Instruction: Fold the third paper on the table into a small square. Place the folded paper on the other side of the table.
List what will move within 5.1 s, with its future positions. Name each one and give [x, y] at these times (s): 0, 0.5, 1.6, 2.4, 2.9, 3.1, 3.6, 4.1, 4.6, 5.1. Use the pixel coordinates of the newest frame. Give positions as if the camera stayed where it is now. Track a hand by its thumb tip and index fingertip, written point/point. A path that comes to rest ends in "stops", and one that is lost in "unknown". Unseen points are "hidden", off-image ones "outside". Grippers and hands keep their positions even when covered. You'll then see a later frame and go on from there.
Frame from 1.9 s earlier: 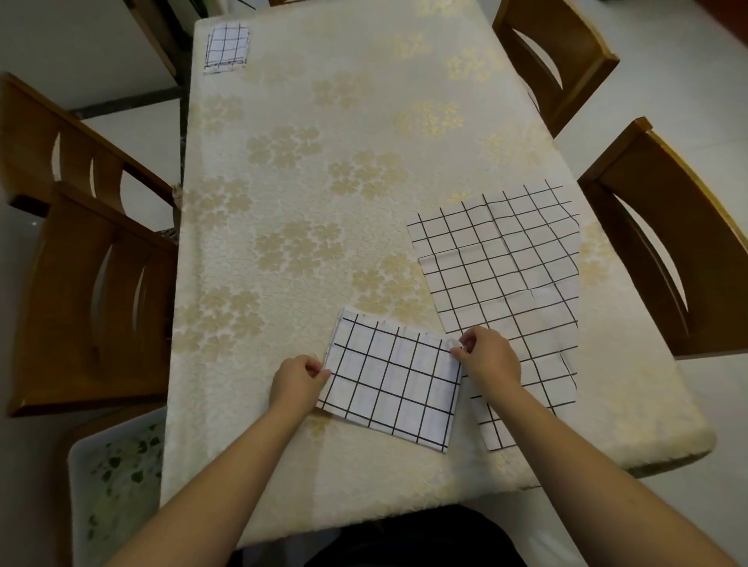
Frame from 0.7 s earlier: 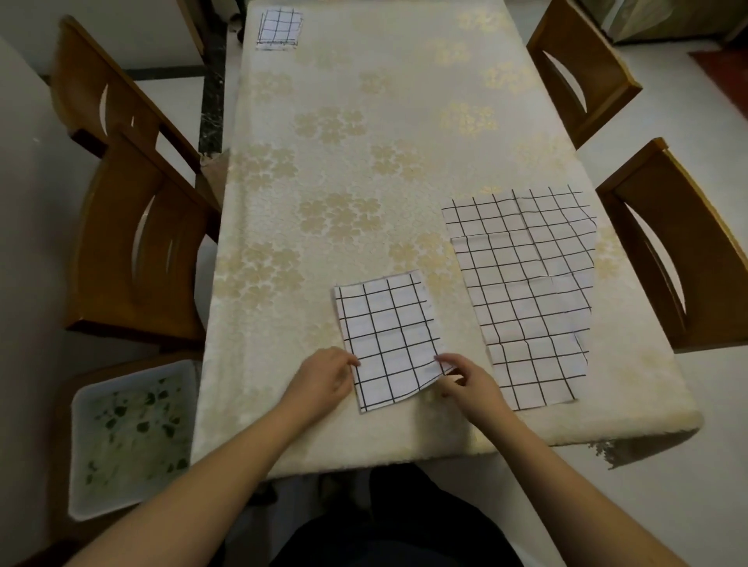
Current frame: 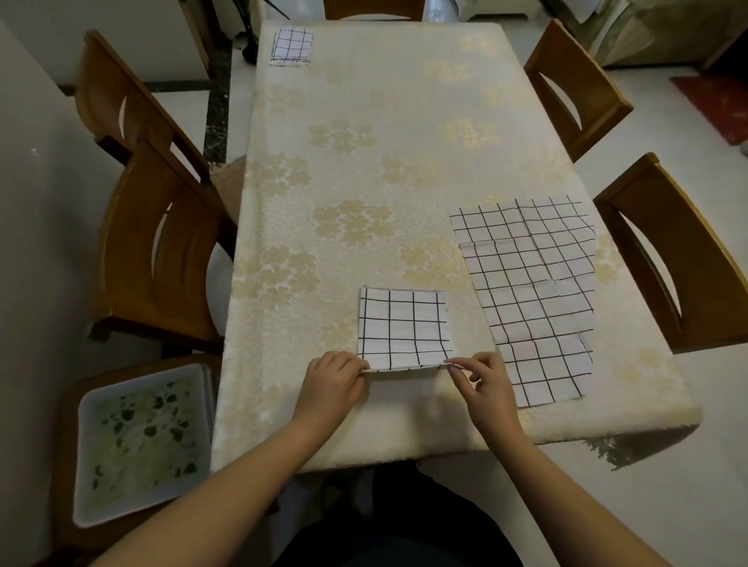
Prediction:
white grid-patterned paper: [404, 331] [410, 317] [403, 320] [405, 307] [382, 328] [375, 349] [432, 398] [574, 482] outside outside
left hand: [361, 378]/[365, 372] [366, 305]/[367, 300] [361, 313]/[352, 314] [379, 296]/[385, 292] [332, 317]/[334, 307] [323, 341]/[327, 333] [370, 374]/[377, 376] [512, 432]/[517, 422] [744, 550]/outside outside
right hand: [449, 369]/[445, 365] [455, 314]/[453, 312] [434, 300]/[441, 284] [410, 304]/[415, 269] [426, 328]/[419, 319] [418, 353]/[409, 347] [485, 414]/[483, 410] [652, 522]/[671, 510] outside outside

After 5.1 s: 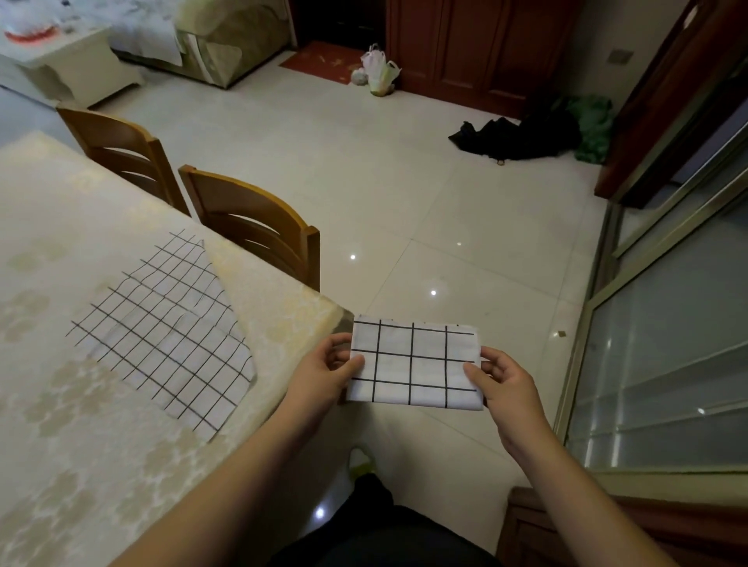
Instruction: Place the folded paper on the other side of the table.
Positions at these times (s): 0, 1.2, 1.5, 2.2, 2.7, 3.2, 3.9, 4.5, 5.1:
white grid-patterned paper: [415, 364] [427, 169] [433, 144] [348, 113] [298, 95] [273, 66] [196, 62] [156, 52] [110, 39]
left hand: [361, 357]/[359, 337] [389, 174]/[384, 162] [396, 150]/[389, 143] [321, 122]/[310, 113] [276, 108]/[264, 103] [253, 78]/[241, 74] [178, 75]/[166, 74] [138, 63]/[128, 64] [95, 52]/[84, 53]
right hand: [465, 365]/[472, 348] [462, 157]/[462, 148] [463, 131]/[463, 124] [371, 99]/[366, 94] [317, 79]/[310, 73] [287, 52]/[278, 48] [210, 47]/[202, 42] [169, 39]/[162, 35] [119, 23]/[111, 21]

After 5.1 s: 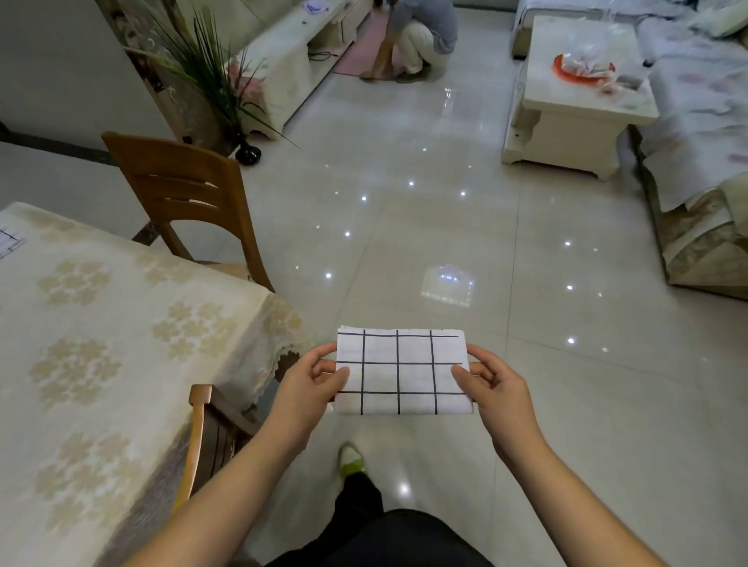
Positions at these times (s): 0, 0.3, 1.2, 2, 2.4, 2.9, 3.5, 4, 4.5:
white grid-patterned paper: [402, 372] [377, 294] [370, 156] [290, 111] [259, 92] [223, 66] [125, 58] [38, 59] outside
left hand: [347, 370]/[342, 344] [329, 292]/[322, 273] [335, 160]/[328, 151] [262, 120]/[252, 114] [233, 99]/[223, 90] [206, 76]/[194, 73] [107, 62]/[92, 62] [19, 66]/[1, 65] outside
right hand: [455, 370]/[457, 345] [419, 287]/[421, 268] [400, 138]/[400, 123] [310, 89]/[304, 77] [277, 73]/[272, 65] [233, 44]/[226, 37] [130, 38]/[120, 32] [38, 34]/[26, 29] outside

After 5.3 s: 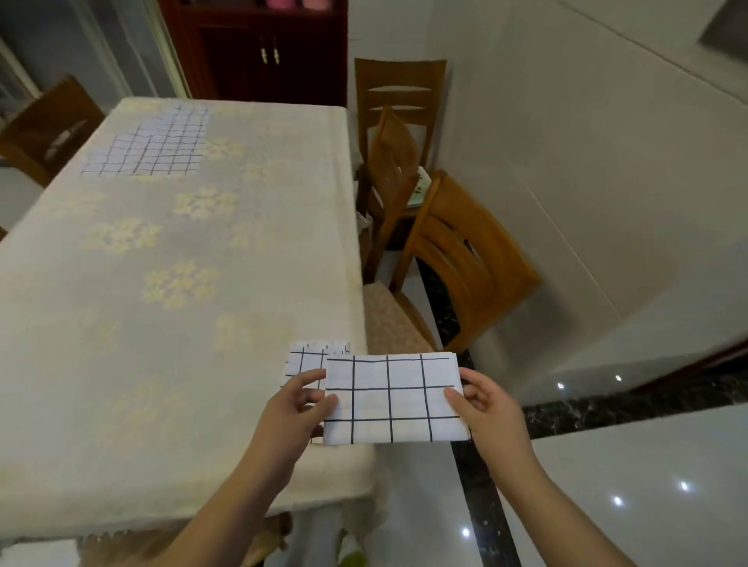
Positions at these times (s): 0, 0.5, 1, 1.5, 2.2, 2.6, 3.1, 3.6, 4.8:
white grid-patterned paper: [393, 399] [335, 359] [314, 371] [313, 383] [315, 388] [315, 388] [315, 388] [315, 388] hidden
left hand: [332, 394]/[328, 372] [292, 391]/[283, 382] [301, 420]/[287, 420] [308, 428]/[289, 441] [319, 400]/[280, 415] [322, 404]/[273, 428] [302, 447]/[257, 454] outside outside
right hand: [446, 392]/[452, 368] [368, 332]/[364, 318] [322, 334]/[312, 327] [316, 349]/[306, 340] [318, 380]/[291, 367] [312, 368]/[282, 353] [316, 375]/[292, 372] [342, 561]/[297, 549] outside

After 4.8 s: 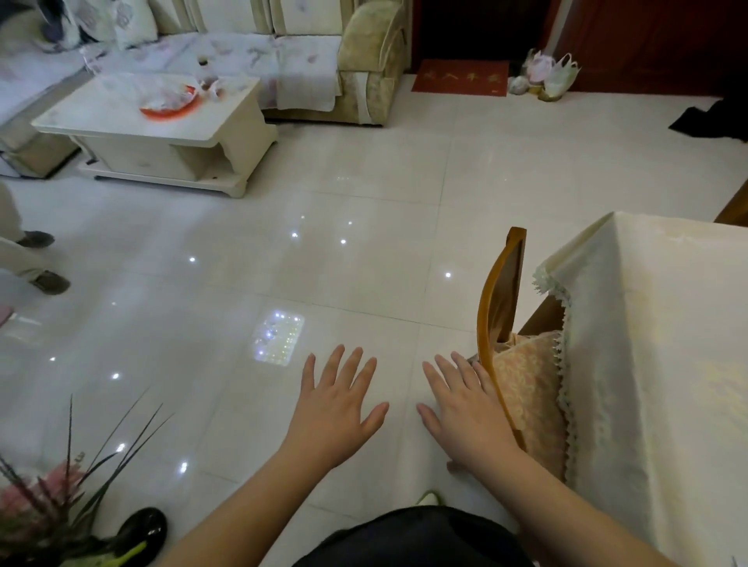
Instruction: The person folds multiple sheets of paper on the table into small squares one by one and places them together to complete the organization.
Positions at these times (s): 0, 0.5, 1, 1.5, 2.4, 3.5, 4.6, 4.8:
left hand: [384, 398]/[364, 372] [348, 288]/[341, 271] [348, 212]/[356, 196] [413, 140]/[415, 139] [482, 66]/[491, 64] [678, 42]/[684, 54] outside outside
right hand: [417, 408]/[430, 368] [380, 286]/[393, 257] [372, 219]/[394, 224] [433, 151]/[447, 155] [499, 74]/[501, 106] [693, 54]/[705, 75] outside outside

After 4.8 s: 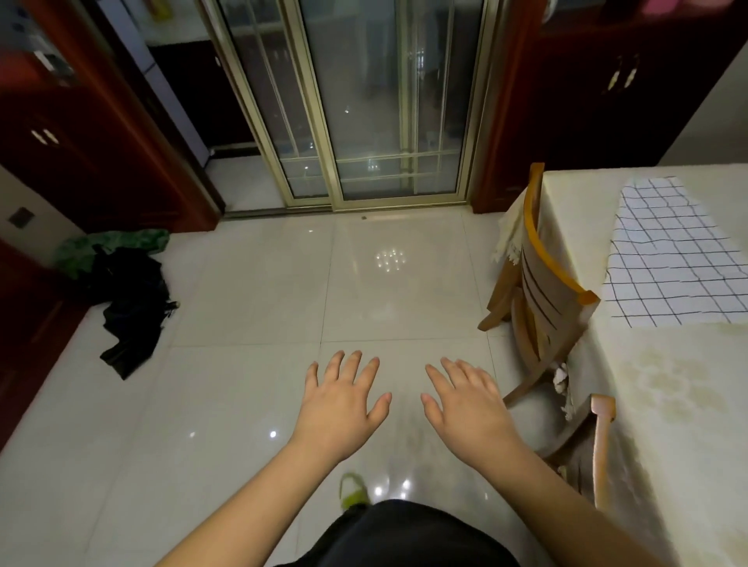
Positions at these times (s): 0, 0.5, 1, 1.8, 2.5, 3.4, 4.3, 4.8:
left hand: [387, 392]/[375, 353] [349, 268]/[347, 259] [365, 181]/[372, 185] [452, 106]/[453, 99] [482, 42]/[490, 37] [619, 17]/[632, 16] [733, 43]/outside outside
right hand: [422, 387]/[427, 355] [376, 261]/[385, 246] [392, 195]/[404, 219] [467, 105]/[477, 121] [494, 41]/[510, 49] [630, 15]/[651, 26] [722, 76]/[731, 95] outside

